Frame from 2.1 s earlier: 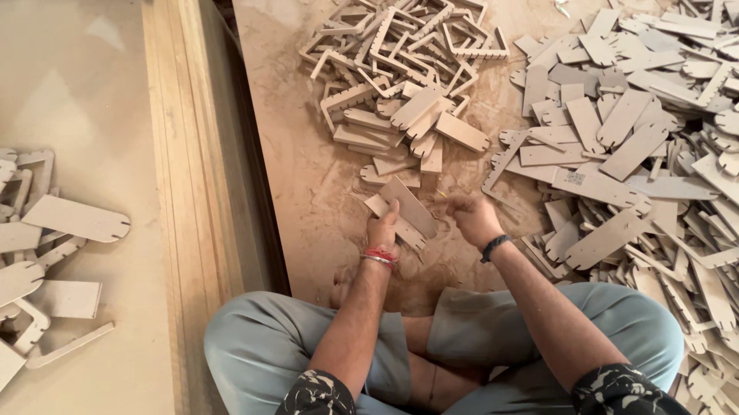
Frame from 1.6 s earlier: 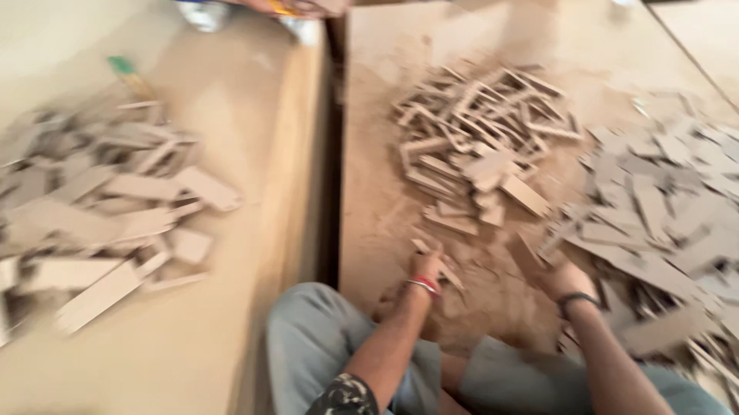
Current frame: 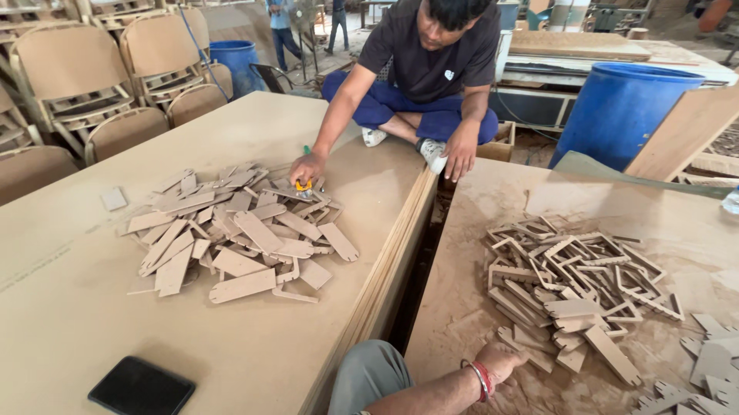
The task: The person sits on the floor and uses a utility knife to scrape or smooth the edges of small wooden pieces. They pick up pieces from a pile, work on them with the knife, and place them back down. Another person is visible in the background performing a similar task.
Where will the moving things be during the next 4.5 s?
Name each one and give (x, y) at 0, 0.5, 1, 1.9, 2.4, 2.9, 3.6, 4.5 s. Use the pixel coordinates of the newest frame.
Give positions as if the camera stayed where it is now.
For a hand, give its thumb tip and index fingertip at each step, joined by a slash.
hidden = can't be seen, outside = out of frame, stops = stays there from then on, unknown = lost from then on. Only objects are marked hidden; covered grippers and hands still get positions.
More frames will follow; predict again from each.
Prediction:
yellow utility knife: hidden hidden (595, 363) hidden hidden (586, 382) (581, 383) (570, 390)
left hand: (534, 347)/(527, 355) (528, 359)/(518, 365) (530, 382)/(517, 383) (524, 373)/(511, 368) (529, 342)/(514, 329) (524, 381)/(509, 375) (523, 359)/(512, 370) (506, 374)/(508, 351)

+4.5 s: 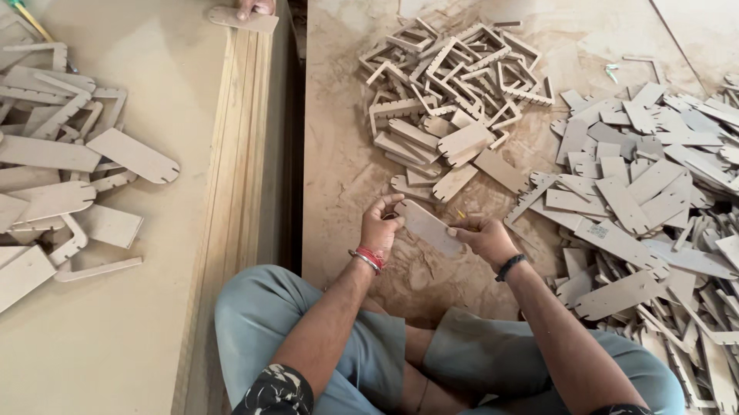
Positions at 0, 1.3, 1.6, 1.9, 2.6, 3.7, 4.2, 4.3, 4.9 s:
yellow utility knife: (462, 214) (449, 240) (448, 242) (452, 241) (452, 243) hidden (447, 243) (465, 241) (439, 246)
flat notched wooden slat: (430, 227) (428, 245) stops
left hand: (403, 219)/(401, 196) (413, 248)/(422, 244) (420, 243)/(425, 245) (420, 244)/(427, 245) (422, 245)/(428, 246) (421, 245)/(429, 245) (418, 245)/(426, 244) stops
right hand: (450, 230)/(450, 227) (452, 243)/(457, 240) (450, 245)/(456, 241) (452, 245)/(453, 240) (451, 246)/(452, 240) (453, 246)/(450, 242) (454, 243)/(456, 242) (471, 246)/(473, 243) (452, 251)/(447, 245)

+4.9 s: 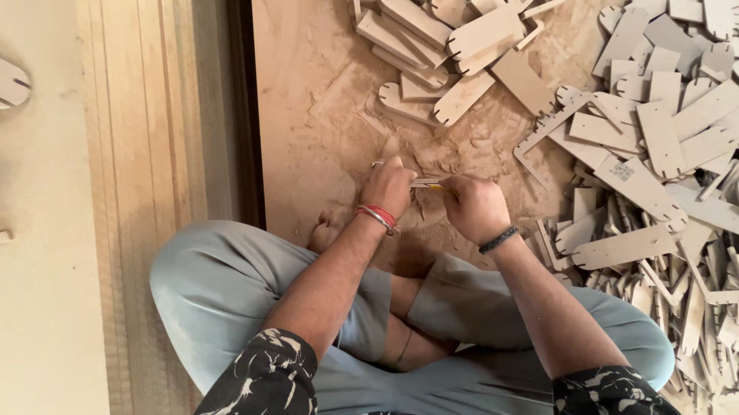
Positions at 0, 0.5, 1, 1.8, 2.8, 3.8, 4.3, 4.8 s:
yellow utility knife: (434, 186) (429, 185) (428, 176) (435, 179) hidden (441, 179) (540, 147) (601, 128)
flat notched wooden slat: (420, 182) (419, 182) (409, 174) (424, 182) (408, 169) (405, 160) (388, 175) (397, 182)
flat notched wooden slat: hidden hidden hidden hidden hidden hidden (502, 113) (735, 125)
left hand: (408, 179)/(413, 179) (409, 181)/(412, 183) (416, 180)/(390, 160) (429, 168)/(423, 163) (417, 157)/(410, 158) (396, 135)/(412, 134) (405, 159)/(397, 153) (389, 186)/(394, 171)
right hand: (449, 194)/(443, 185) (442, 194)/(439, 189) (436, 178)/(437, 175) (440, 185)/(440, 180) (427, 193)/(424, 180) (422, 183)/(430, 173) (533, 160)/(542, 147) (604, 138)/(603, 131)

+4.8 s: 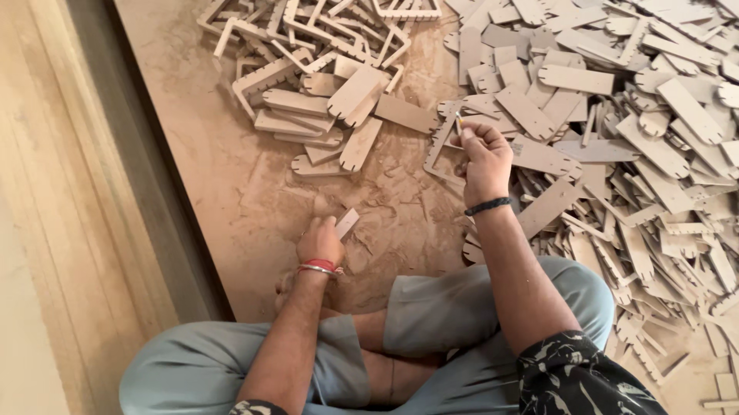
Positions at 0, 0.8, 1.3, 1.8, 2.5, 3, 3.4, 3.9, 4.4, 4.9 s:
yellow utility knife: (460, 124) (376, 212) (371, 214) (372, 216) (373, 219) (363, 218) (355, 218) (353, 219) hidden hidden
flat notched wooden slat: (339, 229) (352, 221) (352, 221) (349, 222) (349, 219) (359, 223) (349, 227) (348, 225) hidden hidden
left hand: (334, 235)/(333, 221) (343, 224)/(346, 217) (344, 225)/(346, 219) (344, 222)/(348, 220) (344, 217)/(333, 204) (342, 215)/(339, 214) (342, 216)/(339, 215) (343, 215)/(338, 214) (335, 217)/(343, 215) (407, 193)/(404, 185)
right hand: (465, 131)/(463, 126) (375, 216)/(377, 209) (375, 216)/(375, 211) (367, 219)/(365, 213) (375, 221)/(375, 217) (372, 212)/(374, 210) (363, 218)/(364, 214) (361, 221)/(363, 216) (339, 227)/(344, 227) (380, 224)/(373, 208)

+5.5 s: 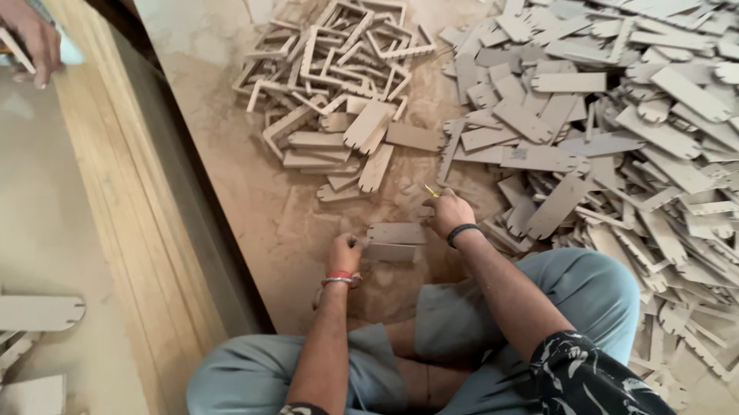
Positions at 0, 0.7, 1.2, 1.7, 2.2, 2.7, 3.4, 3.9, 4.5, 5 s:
yellow utility knife: (432, 193) (488, 185) (550, 177) (488, 187) (458, 191) (444, 178) (429, 182) hidden hidden (415, 197)
flat notched wooden slat: (388, 251) (380, 251) (373, 242) (373, 197) (338, 204) outside outside stops
flat notched wooden slat: (398, 233) (409, 226) (566, 158) hidden hidden hidden (531, 140) stops
thick notched wooden slat: (375, 167) (375, 167) (375, 167) (375, 167) (375, 167) (375, 167) (375, 167) (370, 158) (368, 198) (386, 226)
left hand: (365, 238)/(358, 240) (357, 236)/(352, 241) (377, 224)/(377, 228) (358, 231)/(355, 219) (317, 238)/(318, 224) (62, 301)/(34, 298) (323, 216)/(324, 216) (331, 203)/(330, 204) (381, 210)/(386, 209) (369, 237)/(370, 230)
right hand: (424, 218)/(422, 201) (420, 235)/(427, 228) (541, 159)/(528, 167) (468, 187)/(467, 187) (440, 203)/(447, 196) (432, 196)/(438, 188) (408, 209)/(417, 199) (356, 170)/(375, 173) (385, 215)/(386, 217) (413, 203)/(412, 193)

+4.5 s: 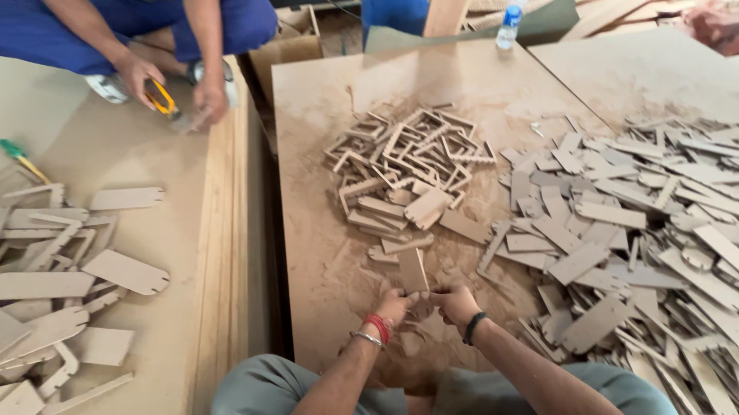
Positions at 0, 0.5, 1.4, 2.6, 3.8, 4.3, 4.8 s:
yellow utility knife: hidden (457, 285) (440, 301) hidden hidden hidden hidden
thick notched wooden slat: (413, 273) (421, 306) stops
left hand: (424, 287)/(427, 289) (403, 312)/(406, 305) (404, 315)/(408, 310) (403, 311)/(408, 313) stops
right hand: (425, 293)/(426, 296) (454, 289)/(454, 281) (442, 304)/(444, 300) (445, 306)/(440, 304) (437, 300)/(434, 298) (446, 305)/(445, 303) (444, 307)/(440, 304)

